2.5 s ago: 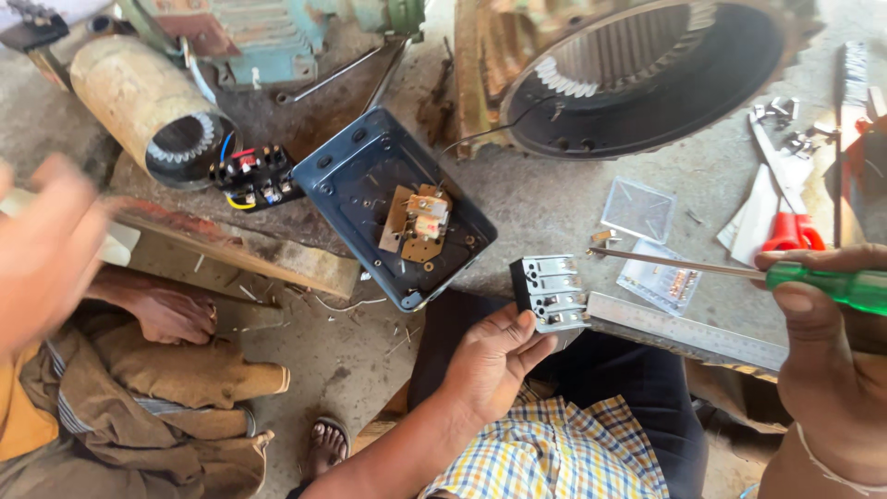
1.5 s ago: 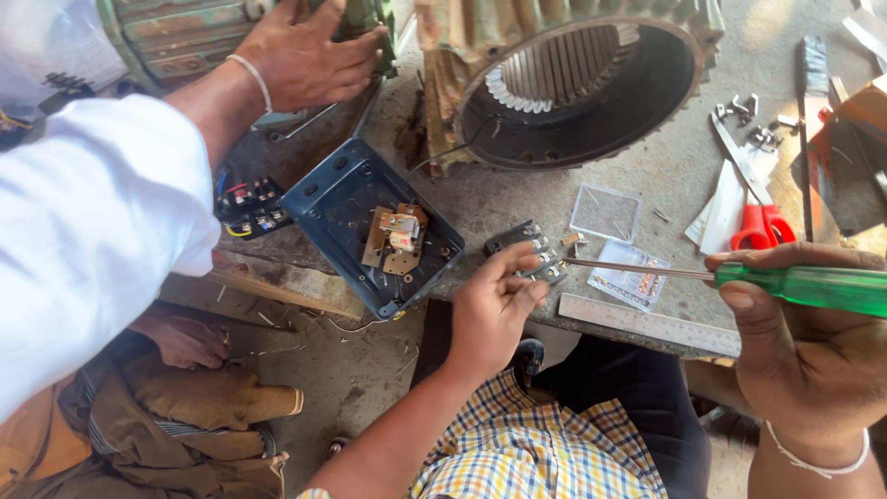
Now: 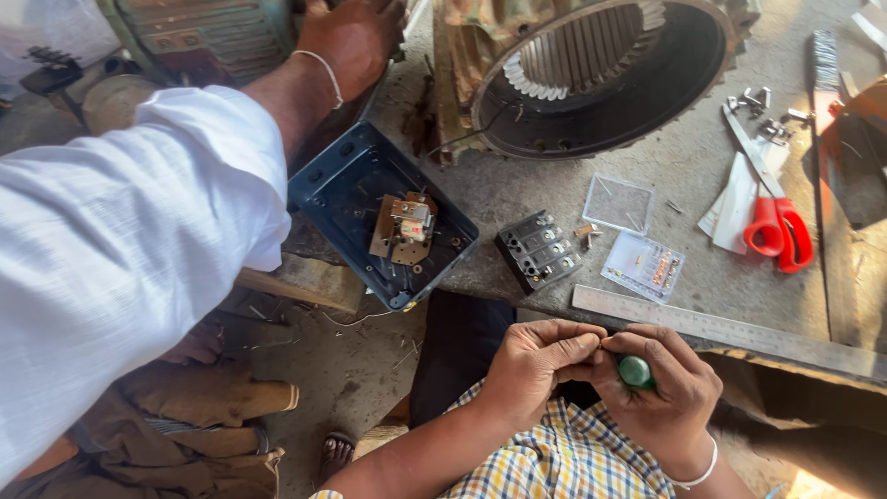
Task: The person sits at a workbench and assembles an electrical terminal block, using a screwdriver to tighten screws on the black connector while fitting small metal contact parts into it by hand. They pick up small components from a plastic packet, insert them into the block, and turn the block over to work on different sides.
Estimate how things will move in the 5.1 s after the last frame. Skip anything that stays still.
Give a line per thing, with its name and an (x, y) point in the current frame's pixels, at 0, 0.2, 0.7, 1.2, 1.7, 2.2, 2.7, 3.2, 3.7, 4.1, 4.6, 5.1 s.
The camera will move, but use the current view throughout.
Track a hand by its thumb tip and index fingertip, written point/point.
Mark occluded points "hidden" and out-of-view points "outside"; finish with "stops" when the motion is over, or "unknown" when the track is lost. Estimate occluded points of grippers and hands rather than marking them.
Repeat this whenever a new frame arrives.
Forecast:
black terminal block: (538, 251) (538, 251) (538, 251) (538, 251) (538, 251) (542, 245) (532, 224) (477, 220) (478, 227) (531, 294) (535, 324) (539, 323)
green-handled screwdriver: (633, 373) (650, 371) (647, 379) (634, 374) (603, 377) (659, 372) (669, 366) (611, 257) (612, 248) (658, 285) (667, 279) (658, 282)
left hand: (587, 336)/(600, 334) (587, 346)/(604, 341) (588, 352)/(604, 345) (585, 358)/(597, 345) (568, 342)/(586, 337) (506, 286)/(557, 259) (518, 261)/(509, 218) (436, 243)/(429, 182) (467, 255)/(429, 183) (512, 269)/(525, 238) (518, 271)/(542, 261) (514, 268)/(541, 273)
right hand: (600, 347)/(616, 339) (602, 354)/(621, 342) (598, 360)/(612, 346) (589, 364)/(599, 348) (591, 355)/(585, 331) (619, 353)/(624, 343) (644, 352)/(637, 342) (557, 261)/(548, 240) (555, 252)/(546, 239) (606, 321)/(567, 289) (569, 308)/(544, 283) (560, 300)/(539, 273)

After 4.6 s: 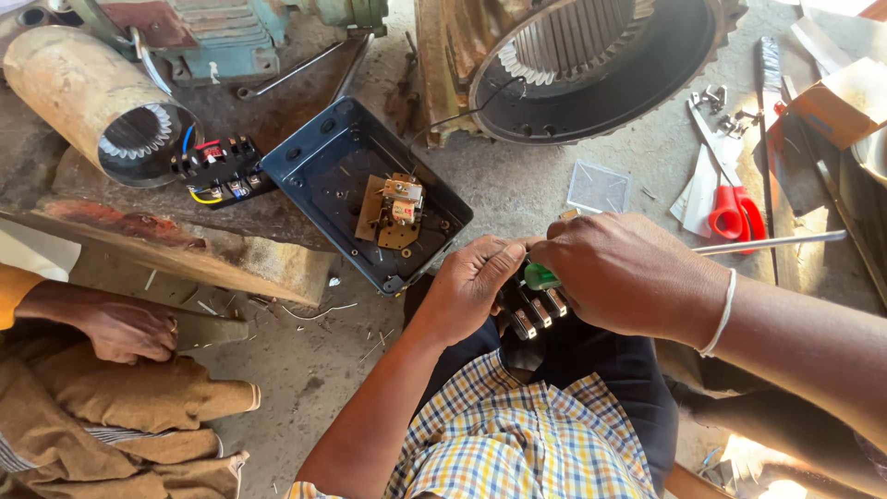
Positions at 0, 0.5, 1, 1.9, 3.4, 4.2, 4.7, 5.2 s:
black terminal block: (531, 305) (533, 304) (542, 305) (558, 281) (555, 224) (600, 255) (597, 257) (623, 264)
green-handled screwdriver: (665, 255) (658, 259) (650, 244) (654, 282) (613, 288) (656, 311) (651, 311) (673, 321)
small metal contact piece: hidden hidden hidden (545, 261) hidden (517, 245) (522, 242) hidden
left hand: (519, 250)/(539, 242) (514, 249)/(536, 254) (510, 249)/(540, 264) (532, 269)/(540, 232) (504, 226)/(537, 214) (523, 249)/(530, 218) (524, 231)/(539, 203) (544, 248)/(538, 232)
right hand: (570, 286)/(545, 263) (562, 279)/(540, 252) (573, 285)/(528, 257) (616, 291)/(610, 273) (580, 267)/(598, 254) (635, 278)/(631, 275) (632, 277)/(628, 275) (658, 285)/(653, 283)

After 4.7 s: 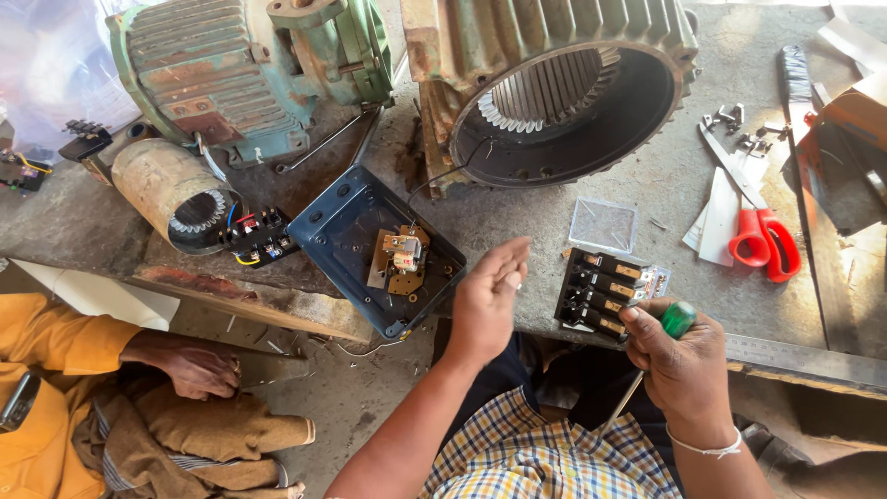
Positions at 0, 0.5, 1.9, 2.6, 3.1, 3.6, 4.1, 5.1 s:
black terminal block: (600, 294) (628, 299) (605, 307) (589, 315) (581, 319) (588, 323) (581, 326) (564, 302)
green-handled screwdriver: (657, 349) (682, 360) (650, 366) (642, 372) (638, 372) (642, 374) (641, 377) (645, 349)
small metal contact piece: (516, 284) hidden (593, 293) hidden hidden (577, 308) (568, 310) hidden
left hand: (517, 273)/(529, 246) (543, 288)/(537, 272) (586, 295)/(586, 284) (573, 306)/(565, 301) (568, 310)/(559, 307) (569, 305)/(561, 295) (558, 306)/(546, 269) (557, 341)/(543, 291)
right hand: (633, 314)/(631, 312) (662, 322)/(659, 320) (628, 331)/(626, 329) (615, 336)/(614, 334) (609, 339)/(609, 339) (616, 341)/(615, 341) (615, 342)/(614, 342) (632, 295)/(617, 308)

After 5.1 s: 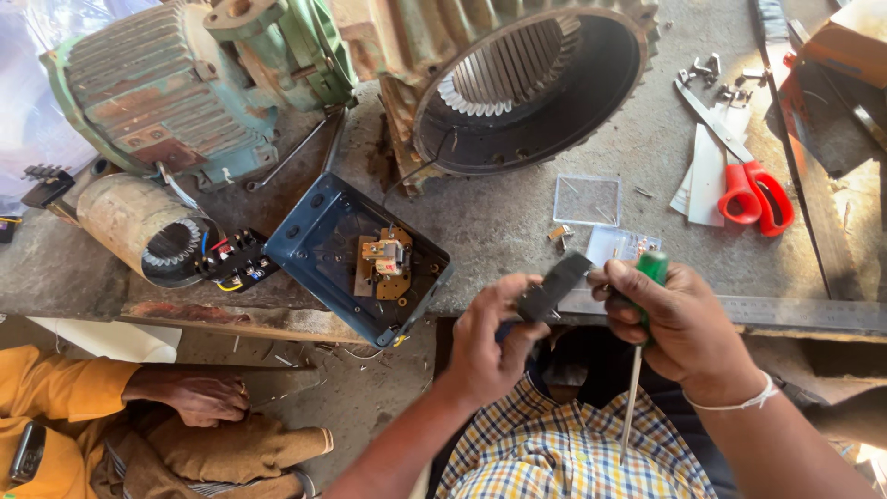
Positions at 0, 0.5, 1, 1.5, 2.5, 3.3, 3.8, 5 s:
black terminal block: (553, 288) (518, 279) (517, 270) (516, 274) (506, 262) stops
green-handled screwdriver: (642, 326) (589, 304) (565, 290) (592, 310) (530, 284) (545, 258) (743, 316) (648, 376)
left hand: (550, 331)/(528, 282) (494, 293)/(506, 267) (509, 307)/(502, 262) (500, 301)/(498, 258) (496, 298)/(500, 259) (498, 295)/(500, 256) (500, 294)/(500, 254) (499, 294)/(492, 255)
right hand: (622, 272)/(610, 287) (545, 310)/(547, 304) (528, 297)/(537, 293) (540, 295)/(538, 295) (516, 297)/(506, 284) (515, 277)/(514, 239) (759, 311)/(736, 273) (702, 417)/(671, 388)

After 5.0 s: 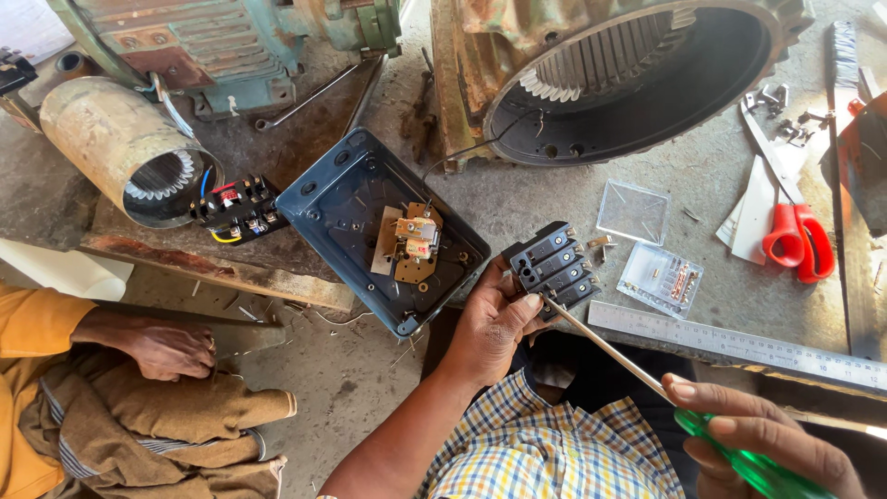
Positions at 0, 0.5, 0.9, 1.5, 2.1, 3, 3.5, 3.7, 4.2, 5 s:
black terminal block: (552, 270) (551, 269) (547, 268) (546, 268) (547, 266) (537, 253) (540, 256) (540, 257) (538, 257) (549, 266)
green-handled screwdriver: (682, 410) (671, 404) (677, 385) (667, 384) (672, 382) (647, 401) (647, 393) (654, 389) (647, 393) (652, 396)
right hand: (733, 460)/(708, 428) (745, 453)/(709, 417) (829, 443)/(718, 392) (775, 446)/(709, 391) (737, 462)/(743, 399) (661, 437)/(670, 414) (655, 418)/(664, 379) (659, 409)/(680, 380) (648, 418)/(667, 386) (647, 425)/(667, 387)

